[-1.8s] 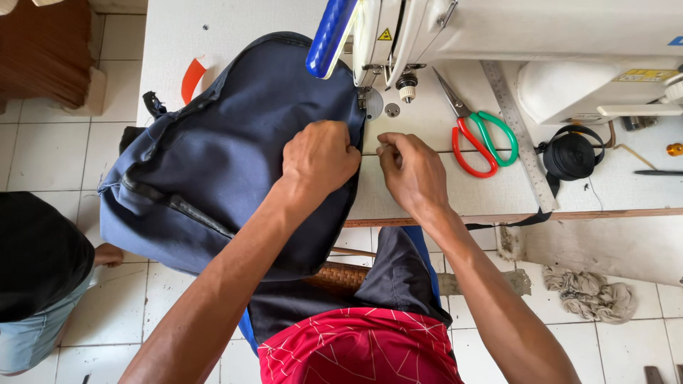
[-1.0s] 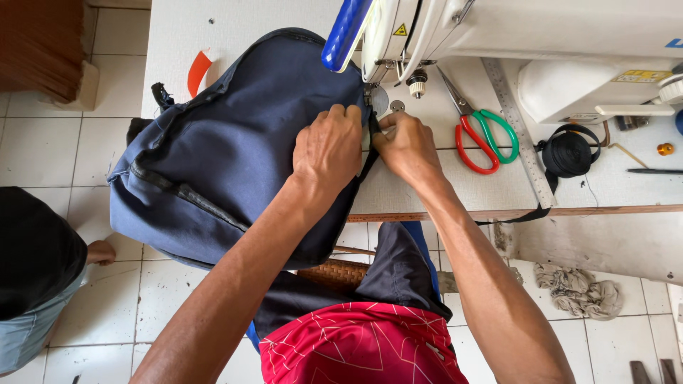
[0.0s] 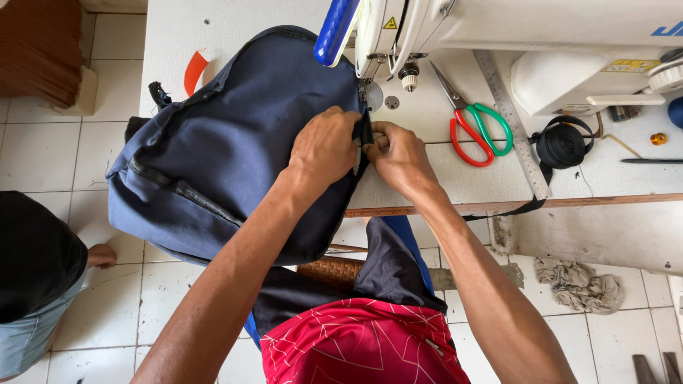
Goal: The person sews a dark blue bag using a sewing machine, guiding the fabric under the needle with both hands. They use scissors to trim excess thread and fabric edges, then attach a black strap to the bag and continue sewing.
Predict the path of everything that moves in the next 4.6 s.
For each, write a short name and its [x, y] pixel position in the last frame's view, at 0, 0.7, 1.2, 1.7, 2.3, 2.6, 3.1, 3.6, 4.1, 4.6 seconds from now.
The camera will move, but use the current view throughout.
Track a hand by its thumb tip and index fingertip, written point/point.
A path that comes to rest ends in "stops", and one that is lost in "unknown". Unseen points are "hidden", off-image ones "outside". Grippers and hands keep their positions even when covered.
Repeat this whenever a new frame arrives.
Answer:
left hand: [344, 138]/[356, 125] [351, 141]/[356, 140] [349, 141]/[354, 149] [354, 139]/[355, 151] [346, 142]/[356, 150] [344, 143]/[358, 145] [343, 142]/[357, 144] [343, 140]/[354, 150] [342, 138]/[349, 149] [340, 138]/[348, 144]

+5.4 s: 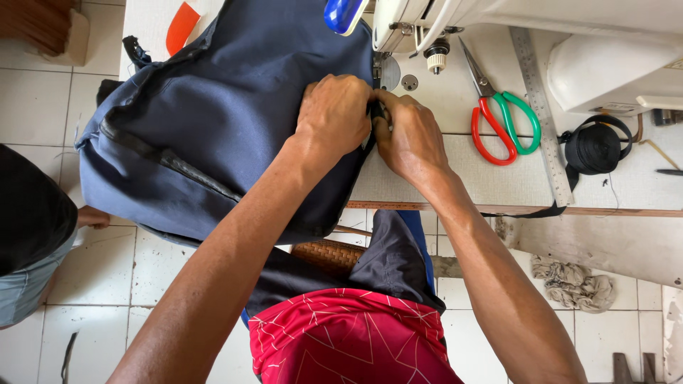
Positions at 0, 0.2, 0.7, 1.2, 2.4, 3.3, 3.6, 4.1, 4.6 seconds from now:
dark blue bag: [231, 115] [236, 113] [240, 121] [242, 128] [247, 131] [251, 129] [253, 133] [253, 132] [246, 131]
black binding strap: [377, 110] [377, 108] [376, 120] [374, 127] [375, 134] [377, 140] [379, 138] [379, 142] [380, 135]
left hand: [348, 110]/[359, 118] [354, 112]/[366, 117] [360, 139]/[352, 123] [347, 202]/[345, 200] [352, 204]/[358, 203] [368, 207]/[364, 199] [356, 237]/[354, 228] [354, 229]/[356, 223] [366, 122]/[360, 112]
right hand: [379, 122]/[373, 96] [381, 119]/[374, 94] [379, 129]/[384, 103] [376, 128]/[382, 109] [376, 129]/[374, 138] [380, 142]/[379, 133] [391, 143]/[385, 129] [390, 141]/[391, 124] [389, 133]/[388, 122]

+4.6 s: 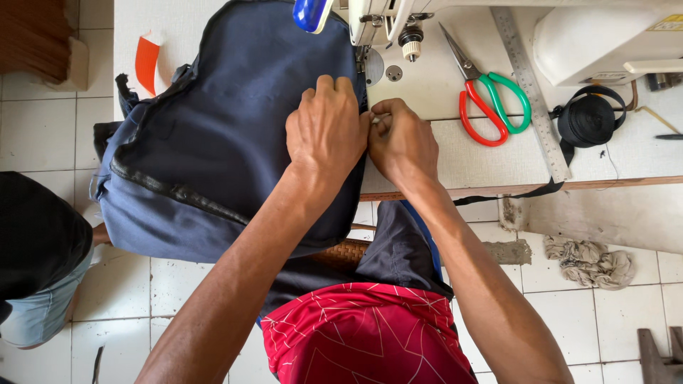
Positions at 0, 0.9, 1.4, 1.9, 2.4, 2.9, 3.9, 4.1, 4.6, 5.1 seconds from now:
black binding strap: [367, 128] [367, 123] [366, 124] [362, 131] [363, 132] [363, 132] [369, 123] [370, 120] [369, 114] [360, 128]
left hand: [351, 117]/[344, 108] [349, 119]/[350, 131] [351, 121]/[355, 129] [347, 122]/[357, 130] [350, 121]/[362, 114] [360, 113]/[362, 114] [353, 111]/[357, 113] [353, 111]/[357, 111] [352, 108]/[355, 108] [374, 198]/[347, 189]
right hand: [376, 125]/[375, 115] [371, 134]/[372, 118] [369, 138]/[371, 116] [371, 140]/[363, 118] [371, 145]/[363, 128] [371, 143]/[362, 129] [372, 134]/[365, 114] [372, 128]/[363, 107] [371, 123]/[363, 105] [397, 114]/[386, 90]

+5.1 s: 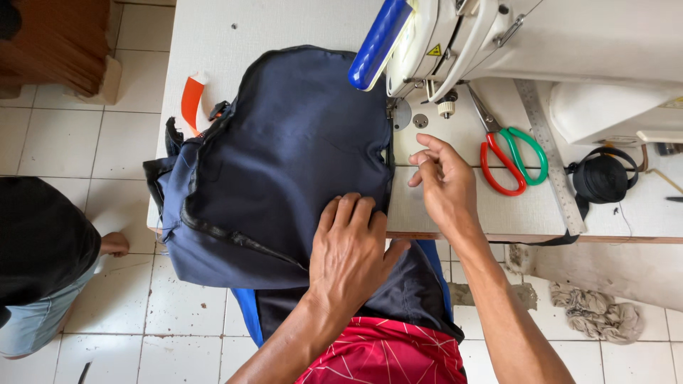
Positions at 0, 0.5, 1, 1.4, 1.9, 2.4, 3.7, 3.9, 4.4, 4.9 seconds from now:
black binding strap: [390, 171] [391, 166] [388, 163] [389, 166] [391, 170] [394, 175] [392, 156] stops
left hand: [400, 239]/[375, 228] [381, 238]/[380, 242] [381, 234]/[380, 243] [379, 236]/[379, 244] [380, 238]/[379, 244] [407, 240]/[388, 235] [366, 163]/[370, 160] [367, 161]/[370, 160] [377, 167]/[376, 163] [383, 205]/[375, 197]
right hand: [426, 161]/[417, 138] [394, 169]/[391, 160] [386, 159]/[388, 156] [387, 159]/[388, 163] [394, 164]/[400, 166] [421, 157]/[411, 143] [397, 163]/[390, 153] [386, 160]/[386, 153] [400, 145]/[393, 148] [389, 156]/[382, 158]

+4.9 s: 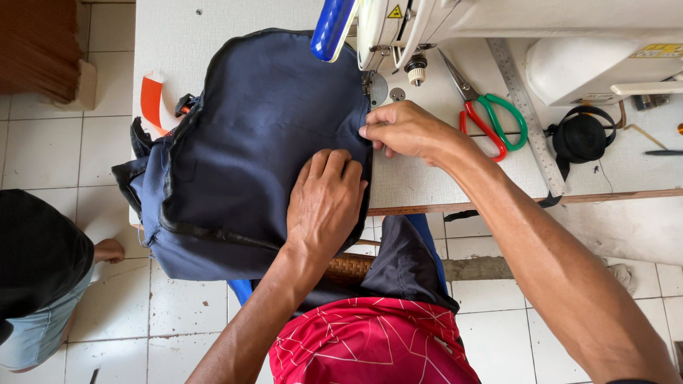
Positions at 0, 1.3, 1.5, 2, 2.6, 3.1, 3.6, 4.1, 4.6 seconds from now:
black binding strap: [368, 134] [371, 135] [373, 137] [370, 142] [369, 137] [371, 133] [371, 134] [371, 135] [370, 161]
left hand: [363, 182]/[354, 174] [364, 191]/[359, 178] [367, 196]/[364, 183] [359, 140]/[357, 129] [359, 138]/[365, 130] [354, 140]/[364, 134] [353, 141]/[365, 125] [357, 141]/[367, 132] [358, 137]/[368, 133]
right hand: [365, 132]/[359, 136] [375, 134]/[383, 143] [373, 131]/[376, 135] [376, 146]/[373, 143] [370, 142]/[375, 142] [379, 126]/[378, 128] [377, 125]/[373, 131] [377, 128]/[375, 129] [372, 182]/[367, 177]

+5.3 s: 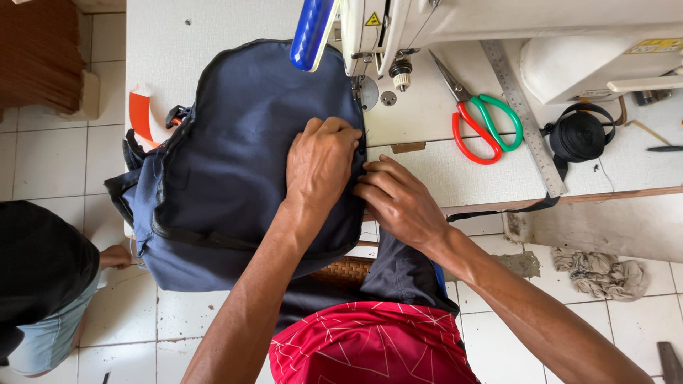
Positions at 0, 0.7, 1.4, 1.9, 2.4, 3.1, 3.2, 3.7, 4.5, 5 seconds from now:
left hand: [359, 136]/[353, 137] [357, 140]/[354, 141] [353, 147]/[354, 145] [354, 151]/[360, 145] [357, 154]/[359, 151] [355, 157]/[359, 125] [358, 159]/[364, 128] [357, 158]/[361, 143] [365, 153]/[361, 141] [363, 149]/[359, 138]
right hand: [356, 191]/[353, 188] [368, 197]/[360, 194] [371, 195]/[361, 194] [369, 197]/[360, 195] [369, 198]/[361, 196] [368, 204]/[361, 201] [368, 206]/[361, 201] [368, 207]/[361, 201] [370, 205]/[359, 199] [368, 201]/[359, 197]

